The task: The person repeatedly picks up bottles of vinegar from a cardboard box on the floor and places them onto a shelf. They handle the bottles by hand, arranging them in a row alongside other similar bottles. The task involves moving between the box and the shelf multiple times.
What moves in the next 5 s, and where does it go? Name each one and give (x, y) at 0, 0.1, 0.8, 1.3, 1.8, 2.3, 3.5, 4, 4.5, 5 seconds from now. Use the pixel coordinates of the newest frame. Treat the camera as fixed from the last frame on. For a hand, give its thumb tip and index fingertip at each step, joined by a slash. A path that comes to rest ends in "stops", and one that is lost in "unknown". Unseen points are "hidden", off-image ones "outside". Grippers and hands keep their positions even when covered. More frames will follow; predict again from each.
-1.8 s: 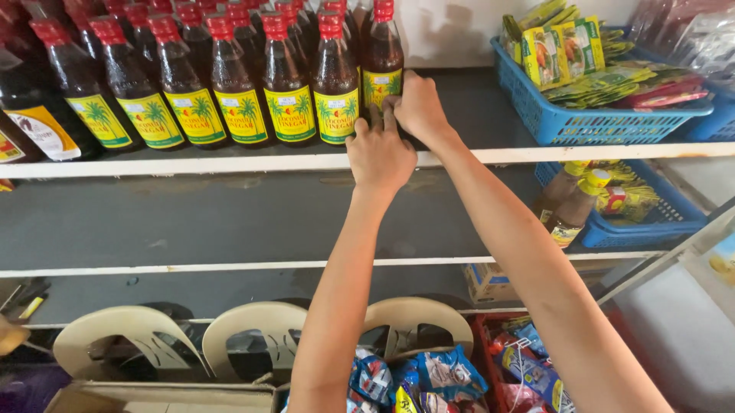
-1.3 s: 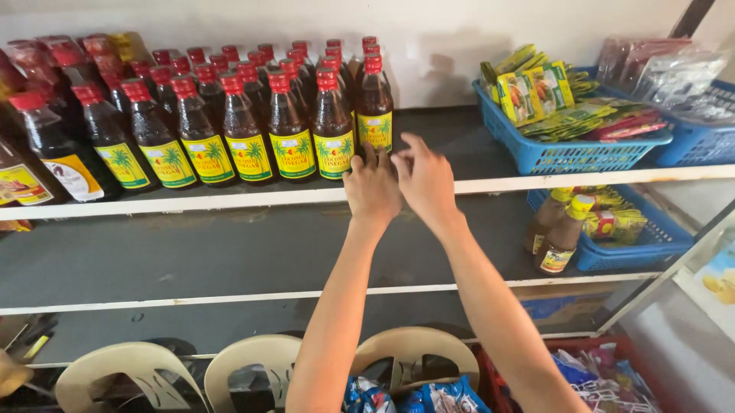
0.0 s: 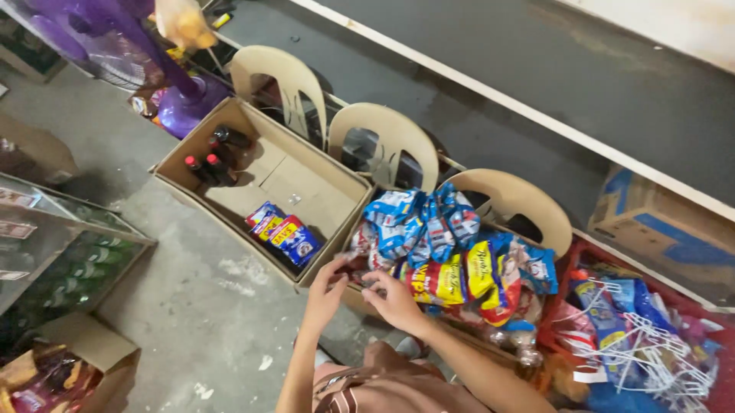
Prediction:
yellow-label coconut vinegar bottle: (233, 139) (233, 139) (233, 139) (233, 139) (233, 139) (233, 139) (235, 136) (240, 139) (237, 146) (249, 161)
dark soy sauce bottle with red label: (220, 155) (220, 155) (220, 155) (220, 155) (220, 155) (220, 155) (262, 181) (253, 185) (260, 188) (268, 190)
left hand: (345, 280)/(344, 260) (332, 279)/(332, 260) (246, 256)/(250, 243) (229, 215)/(235, 207) (207, 179)/(211, 173) (201, 172)/(211, 158) (226, 138)/(229, 120) (232, 138)/(237, 130) (224, 117)/(225, 113) (229, 150)/(251, 140)
right hand: (366, 290)/(366, 277) (348, 291)/(348, 281) (274, 256)/(275, 255) (259, 207)/(260, 208) (249, 182)/(251, 184) (245, 165)/(250, 169) (251, 189)/(271, 187) (259, 188)/(269, 185) (254, 150)/(254, 147) (255, 164)/(245, 154)

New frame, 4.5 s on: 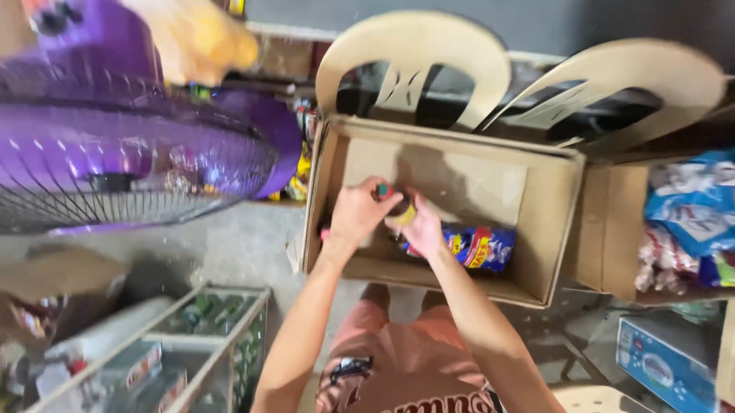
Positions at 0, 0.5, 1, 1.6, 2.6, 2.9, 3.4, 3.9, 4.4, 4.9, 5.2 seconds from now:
yellow-label coconut vinegar bottle: (397, 206) (470, 236) (672, 317) outside outside outside outside hidden hidden hidden hidden
left hand: (398, 196)/(386, 186) (460, 245)/(465, 208) (650, 334)/(674, 271) outside outside outside outside unknown
right hand: (419, 197)/(406, 189) (497, 240)/(469, 231) (699, 353)/(640, 322) outside outside outside outside unknown

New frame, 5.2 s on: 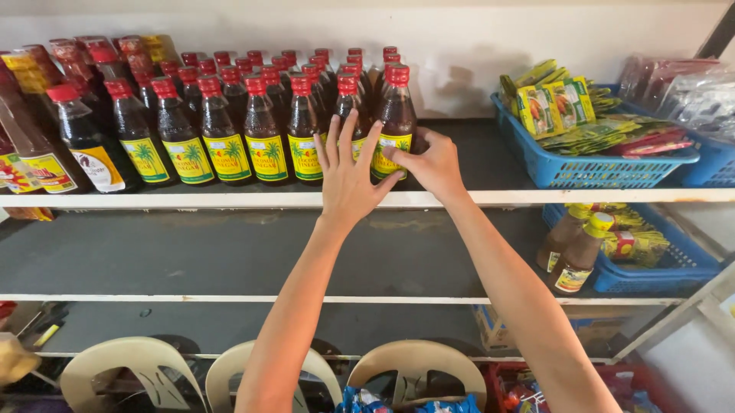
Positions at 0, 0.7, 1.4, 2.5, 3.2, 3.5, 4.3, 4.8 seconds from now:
yellow-label coconut vinegar bottle: (393, 126) (395, 128) (373, 129) hidden hidden hidden hidden hidden
left hand: (402, 170)/(376, 119) (399, 166)/(381, 119) (369, 251)/(339, 216) outside outside outside outside outside
right hand: (390, 151)/(399, 134) (394, 156)/(402, 133) (392, 246)/(400, 228) outside outside outside outside outside

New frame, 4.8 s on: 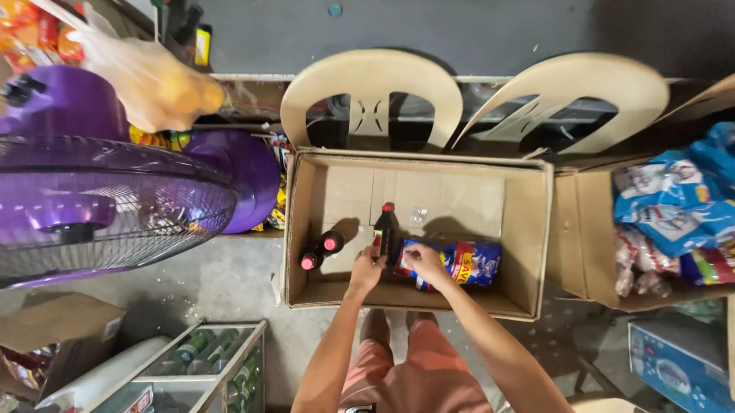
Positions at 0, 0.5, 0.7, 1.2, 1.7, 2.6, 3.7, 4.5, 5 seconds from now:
dark soy sauce bottle with red label: (385, 234) (388, 218) (387, 217) (387, 218) (415, 223) (584, 265) outside outside outside
left hand: (384, 254)/(378, 247) (379, 234)/(374, 219) (382, 226)/(378, 221) (377, 239)/(377, 223) (400, 236)/(394, 220) (569, 278)/(568, 250) outside outside outside
right hand: (403, 256)/(404, 252) (393, 220)/(398, 213) (389, 221)/(401, 211) (386, 217)/(396, 203) (431, 216)/(426, 199) (613, 283)/(617, 250) outside outside outside

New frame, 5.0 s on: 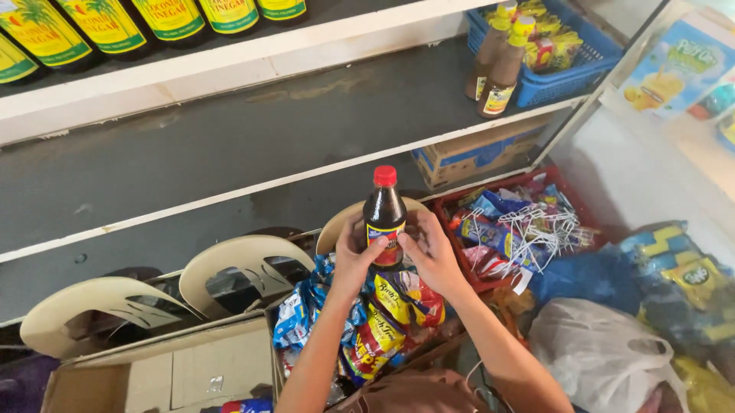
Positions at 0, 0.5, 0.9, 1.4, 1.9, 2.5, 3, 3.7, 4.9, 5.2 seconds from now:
dark soy sauce bottle with red label: (385, 220) (440, 105) outside outside outside outside outside outside outside outside
left hand: (385, 239)/(372, 211) (436, 134)/(409, 104) (446, 21)/outside outside outside outside outside outside (395, 71)/(395, 51) (366, 221)/(368, 213)
right hand: (403, 236)/(404, 219) (434, 150)/(458, 95) (441, 39)/outside outside outside outside outside outside (394, 30)/(394, 10) (372, 205)/(372, 192)

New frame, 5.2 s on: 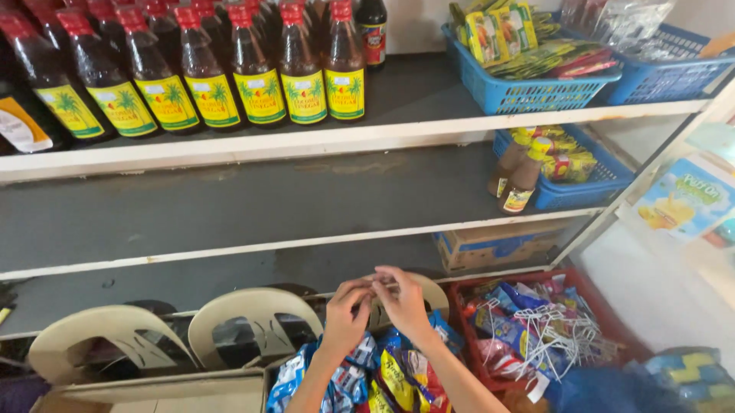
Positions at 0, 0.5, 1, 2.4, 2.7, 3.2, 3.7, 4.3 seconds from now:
left hand: (367, 297)/(370, 289) (304, 386)/(308, 382) outside outside outside outside outside outside
right hand: (376, 281)/(378, 268) (319, 384)/(322, 371) outside/(304, 404) outside outside outside outside outside

